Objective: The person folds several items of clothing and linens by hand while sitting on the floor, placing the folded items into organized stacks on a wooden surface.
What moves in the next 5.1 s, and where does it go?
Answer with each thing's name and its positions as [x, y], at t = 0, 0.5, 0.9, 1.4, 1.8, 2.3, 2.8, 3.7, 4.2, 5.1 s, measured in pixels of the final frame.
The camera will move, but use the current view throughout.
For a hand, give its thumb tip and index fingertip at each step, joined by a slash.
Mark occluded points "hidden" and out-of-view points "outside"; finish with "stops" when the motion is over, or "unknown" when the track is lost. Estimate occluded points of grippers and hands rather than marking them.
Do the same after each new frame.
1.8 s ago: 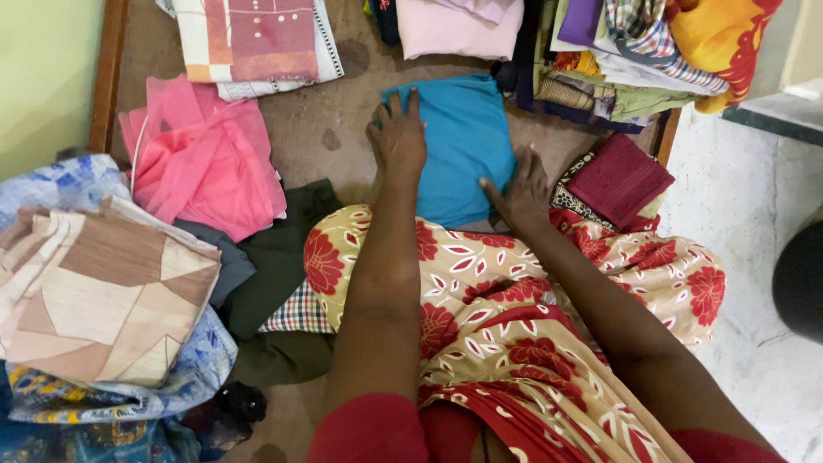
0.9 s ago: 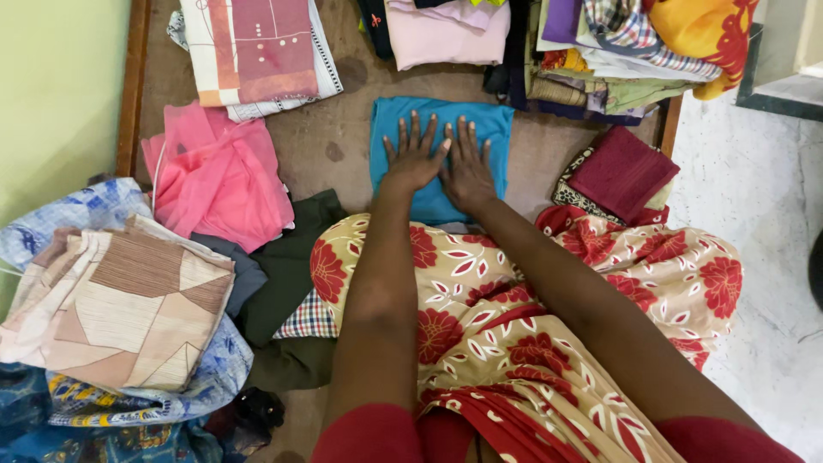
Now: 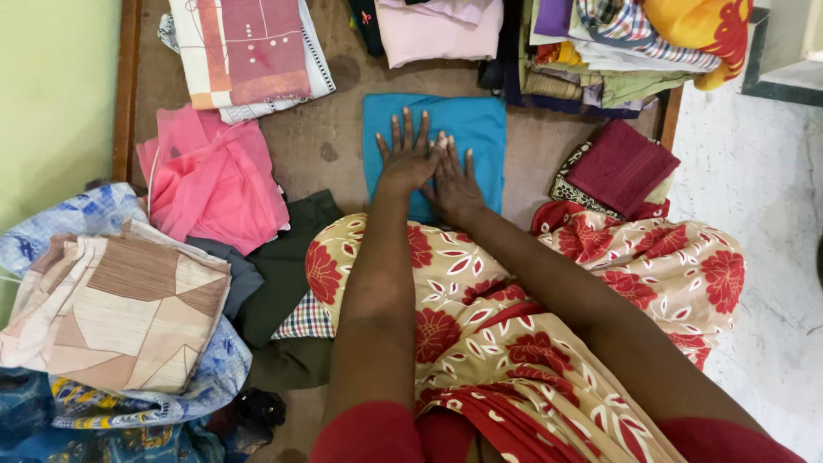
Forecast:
teal cloth: [435, 154] [435, 154] [435, 154] [435, 154] [429, 157] [431, 160] [345, 148] [235, 34] stops
maroon cloth: [621, 167] [621, 167] [621, 167] [621, 167] [621, 167] [621, 167] [621, 167] [621, 167] [612, 200] [571, 207]
left hand: [446, 144]/[428, 114] [429, 143]/[384, 111] [446, 152]/[417, 110] [427, 213]/[386, 145] [404, 174]/[339, 149] [413, 189]/[395, 171] [293, 146]/[286, 133] [457, 154]/[452, 141] [445, 157]/[445, 145] [490, 186]/[487, 164]
right hand: [419, 184]/[433, 142] [486, 156]/[512, 124] [427, 197]/[447, 155] [452, 208]/[485, 160] [462, 188]/[509, 158] [459, 192]/[459, 186] [391, 132]/[395, 124] [476, 198]/[486, 183] [611, 215]/[636, 171] [568, 216]/[557, 181]

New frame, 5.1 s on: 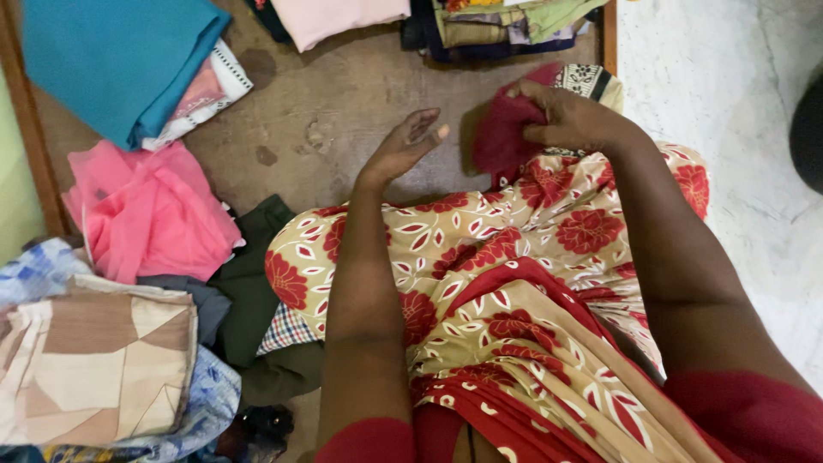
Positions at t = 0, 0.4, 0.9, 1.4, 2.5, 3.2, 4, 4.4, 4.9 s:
maroon cloth: [512, 126] [468, 145] [400, 100] [395, 138] [397, 129] [416, 125] stops
left hand: [443, 130]/[437, 108] [443, 137]/[431, 119] [319, 124]/[324, 125] [386, 131]/[382, 94] [355, 158]/[308, 143] [419, 134]/[392, 108] [405, 149]/[367, 120] [403, 149]/[367, 123] [438, 148]/[402, 109]
right hand: [524, 138]/[504, 105] [516, 114]/[485, 98] [453, 109]/[422, 103] [395, 157]/[390, 114] [447, 146]/[477, 114] [411, 149]/[414, 109] [441, 147]/[455, 109] [451, 137]/[462, 103] [419, 159]/[418, 114]

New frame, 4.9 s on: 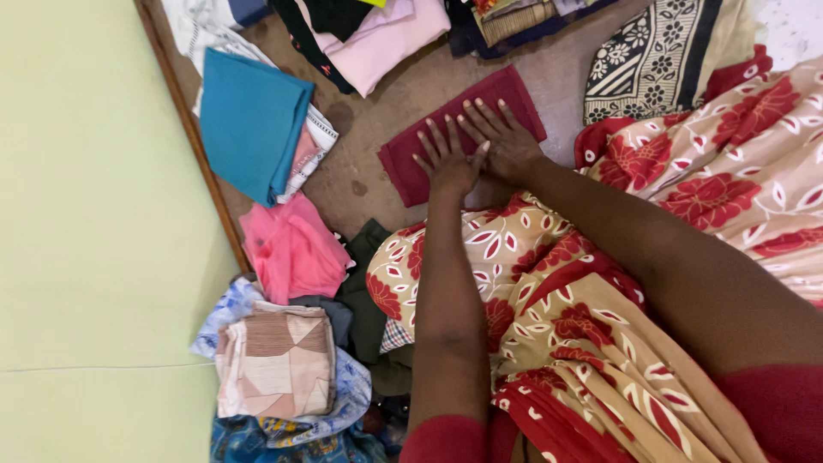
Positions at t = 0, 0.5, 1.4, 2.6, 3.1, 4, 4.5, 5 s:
maroon cloth: [462, 135] [462, 135] [462, 135] [465, 125] [433, 141] [424, 142] [399, 124] [338, 134]
black and cream floral cloth: [658, 62] [658, 62] [658, 62] [658, 62] [658, 62] [658, 62] [658, 62] [676, 39]
left hand: [490, 144]/[447, 116] [515, 167]/[515, 133] [508, 163]/[505, 117] [411, 164]/[387, 163] [385, 172]/[371, 167] [400, 165]/[370, 166] [377, 162]/[366, 161] [386, 157]/[368, 161]
right hand: [475, 160]/[462, 117] [480, 148]/[463, 104] [479, 151]/[464, 104] [522, 133]/[554, 82] [453, 147]/[453, 118] [426, 164]/[436, 109] [392, 137]/[389, 115] [276, 158]/[284, 139]

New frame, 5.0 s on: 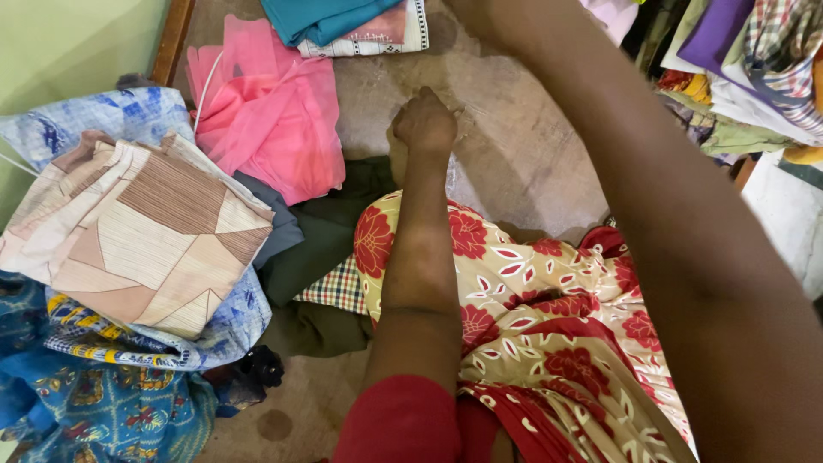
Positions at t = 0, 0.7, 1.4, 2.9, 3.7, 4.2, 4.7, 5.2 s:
maroon cloth: [449, 42] outside stops
black and cream floral cloth: [690, 217] [688, 217] [698, 197] [530, 131] [584, 128] [530, 150] [526, 155] [546, 159]
left hand: [449, 112]/[425, 98] [455, 106]/[435, 96] [478, 126]/[477, 104] [470, 114]/[454, 106] [495, 146]/[495, 134] [443, 89]/[415, 62] [488, 169]/[494, 117] [463, 182]/[451, 99]
right hand: [446, 10]/[458, 2] [708, 236]/[718, 235] [636, 197]/[668, 164] [476, 161]/[486, 144] [658, 123]/[662, 115] [607, 160]/[611, 151] [505, 189]/[549, 161] [517, 194]/[561, 169]

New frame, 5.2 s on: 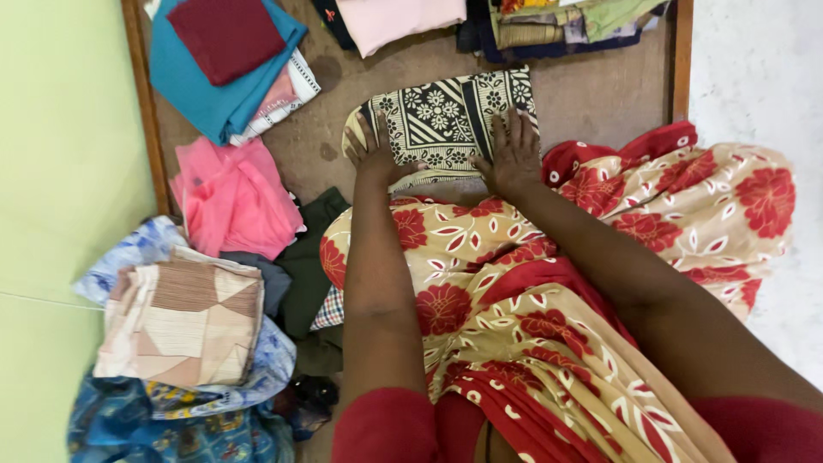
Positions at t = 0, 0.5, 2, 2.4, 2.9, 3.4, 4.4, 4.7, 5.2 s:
black and cream floral cloth: [444, 126] [493, 127] stops
left hand: [427, 171]/[378, 111] [412, 165]/[381, 123] [396, 137]/[366, 112] [424, 148]/[395, 122] [377, 123]/[340, 112] [378, 135]/[340, 125] [385, 126]/[352, 110] [391, 134]/[356, 117] [443, 172]/[428, 138]
right hand: [469, 158]/[498, 111] [564, 118]/[568, 111] [493, 143]/[489, 103] [450, 160]/[453, 123] [515, 122]/[527, 90] [498, 119]/[523, 91] [514, 117]/[534, 85] [507, 123]/[527, 94] [445, 173]/[451, 138]

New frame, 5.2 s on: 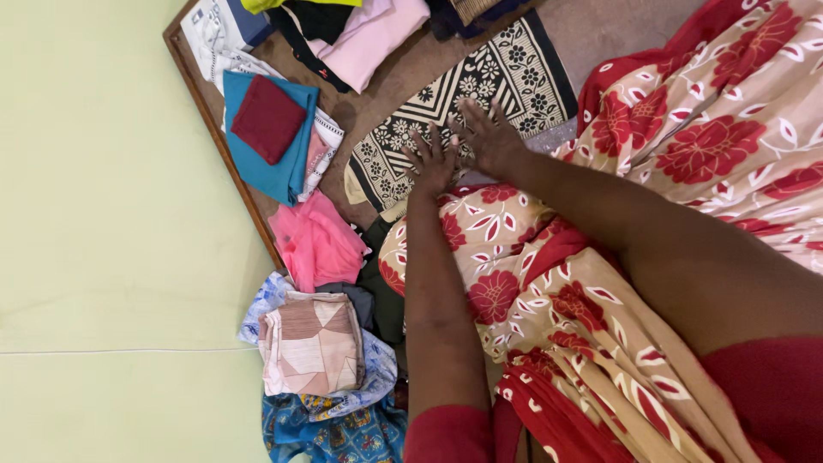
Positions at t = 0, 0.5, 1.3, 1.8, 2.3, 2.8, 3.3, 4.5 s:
black and cream floral cloth: [460, 118] [460, 118] [460, 118] [460, 118] [460, 118] [426, 153] [347, 208] [386, 159]
left hand: [464, 154]/[440, 127] [445, 147]/[396, 141] [451, 135]/[428, 118] [433, 127]/[400, 119] [389, 159]/[361, 172] [371, 164]/[356, 174] [336, 175]/[330, 170] [377, 158]/[350, 139]
right hand: [457, 160]/[451, 123] [519, 84]/[527, 42] [454, 150]/[444, 108] [486, 91]/[501, 31] [529, 73]/[579, 13] [516, 101]/[527, 75] [398, 164]/[388, 137] [485, 87]/[492, 30]

